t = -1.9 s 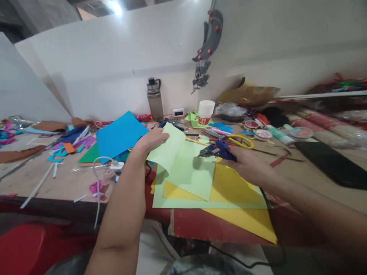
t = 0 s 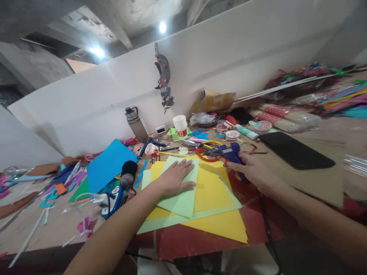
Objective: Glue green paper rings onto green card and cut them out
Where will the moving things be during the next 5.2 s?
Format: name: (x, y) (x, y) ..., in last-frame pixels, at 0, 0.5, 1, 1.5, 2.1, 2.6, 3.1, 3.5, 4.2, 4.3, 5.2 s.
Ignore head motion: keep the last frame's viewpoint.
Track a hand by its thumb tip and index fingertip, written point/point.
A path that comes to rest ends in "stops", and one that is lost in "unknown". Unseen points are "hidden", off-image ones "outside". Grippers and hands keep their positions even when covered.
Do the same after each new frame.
blue hot glue gun: hidden (234, 150) (249, 134) (232, 136) (231, 138) (233, 135) (193, 137) (181, 138) (184, 139) stops
left hand: (196, 183)/(196, 164) (202, 184)/(200, 164) (186, 158)/(186, 153) (188, 170)/(175, 159) (196, 174)/(185, 158) (197, 170)/(191, 159) (199, 151)/(201, 153) (187, 148)/(191, 150) (194, 154)/(196, 153) stops

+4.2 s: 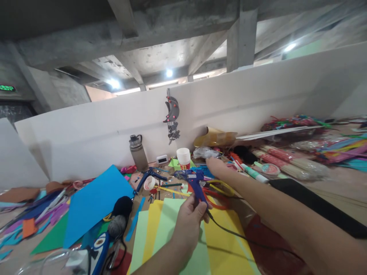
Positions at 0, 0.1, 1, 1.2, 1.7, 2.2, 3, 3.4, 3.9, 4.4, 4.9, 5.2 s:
blue hot glue gun: (194, 179) (195, 179) (196, 180) (195, 182) (192, 181) (188, 179) (195, 181) (208, 176) (211, 177) (213, 176) stops
folded light green paper: (175, 237) (175, 237) (175, 237) (175, 237) (175, 237) (175, 237) (175, 237) (175, 237) (187, 247) (189, 242) (191, 245) (191, 240)
long translucent glue stick: hidden hidden (228, 146) (228, 152) (260, 151) (268, 157) (285, 192) (291, 190) (296, 194) (296, 194) (298, 197) (296, 199)
left hand: (206, 200)/(207, 198) (207, 200)/(208, 198) (209, 201)/(208, 198) (208, 201)/(207, 200) (205, 198)/(204, 199) (205, 197)/(204, 198) (209, 200)/(207, 199) (209, 229)/(208, 217) (217, 243)/(206, 210) (219, 233)/(204, 202) outside/(208, 247) outside/(208, 257)

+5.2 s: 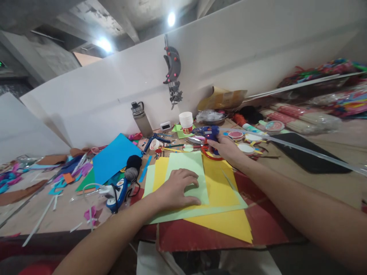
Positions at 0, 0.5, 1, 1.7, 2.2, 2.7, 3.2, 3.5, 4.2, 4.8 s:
blue hot glue gun: (210, 134) (210, 134) (201, 125) (207, 133) (206, 134) (206, 134) (205, 134) (205, 135) (199, 143) (207, 136)
folded light green paper: (186, 179) (181, 172) (178, 161) (179, 159) (181, 163) (181, 165) (185, 170) (181, 168) (181, 164) (188, 164)
long translucent glue stick: (284, 143) (283, 143) (281, 126) (277, 129) (280, 129) (280, 127) (279, 127) (275, 134) (258, 142) (272, 136)
left hand: (202, 205)/(199, 188) (202, 197)/(196, 186) (202, 179)/(199, 174) (191, 165)/(191, 168) (201, 177)/(193, 176) (197, 170)/(190, 174) (196, 174)/(189, 174) (190, 169)/(188, 171) (186, 175)/(187, 173) (181, 164)/(180, 165)
right hand: (207, 140)/(211, 143) (206, 140)/(209, 144) (199, 133)/(202, 133) (204, 140)/(206, 144) (204, 142)/(207, 147) (204, 142)/(207, 147) (203, 142)/(205, 145) (201, 142)/(202, 146) (197, 148)/(195, 150) (203, 142)/(200, 148)

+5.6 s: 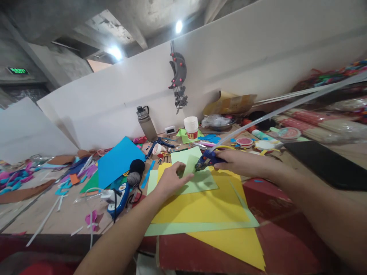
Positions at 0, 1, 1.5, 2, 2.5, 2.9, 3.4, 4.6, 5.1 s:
blue hot glue gun: (209, 157) (198, 169) (207, 156) (204, 157) (203, 157) (203, 157) (195, 168) (202, 160) (207, 161)
folded light green paper: (192, 171) (188, 164) (189, 166) (187, 166) (187, 165) (187, 165) (187, 163) (188, 165) (174, 159)
long translucent glue stick: (284, 109) (280, 183) (280, 150) (275, 160) (276, 159) (276, 158) (273, 197) (275, 143) (285, 154)
left hand: (192, 174)/(187, 170) (180, 168)/(179, 171) (179, 168)/(178, 171) (179, 168)/(179, 170) (178, 167)/(178, 168) (178, 167)/(178, 167) (178, 166)/(177, 165) (178, 166)/(179, 167) (217, 166)/(215, 148)
right hand: (214, 164)/(213, 165) (204, 172)/(202, 173) (207, 163)/(206, 162) (207, 162)/(210, 161) unknown

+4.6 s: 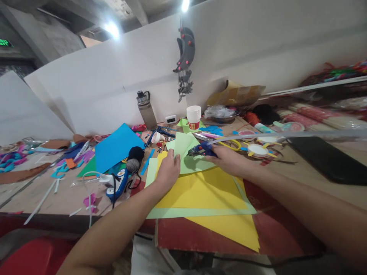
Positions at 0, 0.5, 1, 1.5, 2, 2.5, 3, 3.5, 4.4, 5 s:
blue hot glue gun: (203, 150) (209, 150) (210, 153) (210, 143) (201, 150) (200, 147) (191, 154) (200, 152) stops
folded light green paper: (189, 154) (174, 147) (174, 147) (190, 153) (188, 152) (186, 151) (184, 148) (186, 152) stops
long translucent glue stick: (281, 134) (290, 146) (290, 133) (293, 116) (283, 137) (278, 134) (279, 152) (274, 125) (274, 118) (275, 132)
left hand: (178, 155)/(179, 156) (220, 155)/(219, 137) (219, 144)/(217, 141) (181, 154)/(178, 159) (180, 153)/(176, 159) (177, 152)/(174, 158) (175, 151)/(174, 156) (177, 152)/(174, 159) stops
right hand: (205, 155)/(206, 155) (208, 157)/(202, 156) (206, 157)/(201, 154) (210, 151)/(212, 152) (204, 154)/(206, 155) (199, 155)/(200, 154) (195, 160)/(196, 161) (200, 161)/(203, 162) (207, 158)/(206, 159) (205, 158)/(207, 160)

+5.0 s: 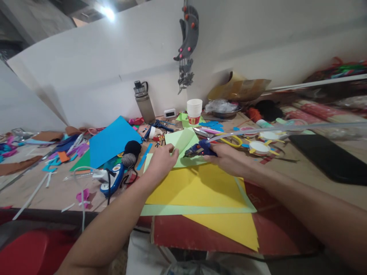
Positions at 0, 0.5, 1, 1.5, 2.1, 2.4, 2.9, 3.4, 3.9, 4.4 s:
blue hot glue gun: (201, 149) (203, 144) (211, 144) (208, 143) (216, 146) (220, 140) (216, 146) (216, 143) (201, 153) (199, 155)
long translucent glue stick: (281, 128) (282, 123) (282, 109) (284, 125) (280, 99) (285, 115) (280, 104) (281, 107) (276, 134) (272, 122)
right hand: (204, 154)/(206, 156) (205, 151)/(207, 151) (212, 150)/(215, 152) (210, 148)/(211, 148) (218, 150)/(220, 151) (219, 147)/(224, 149) (218, 150)/(220, 151) (218, 151)/(219, 151) (206, 156)/(208, 158) (200, 162)/(205, 166)

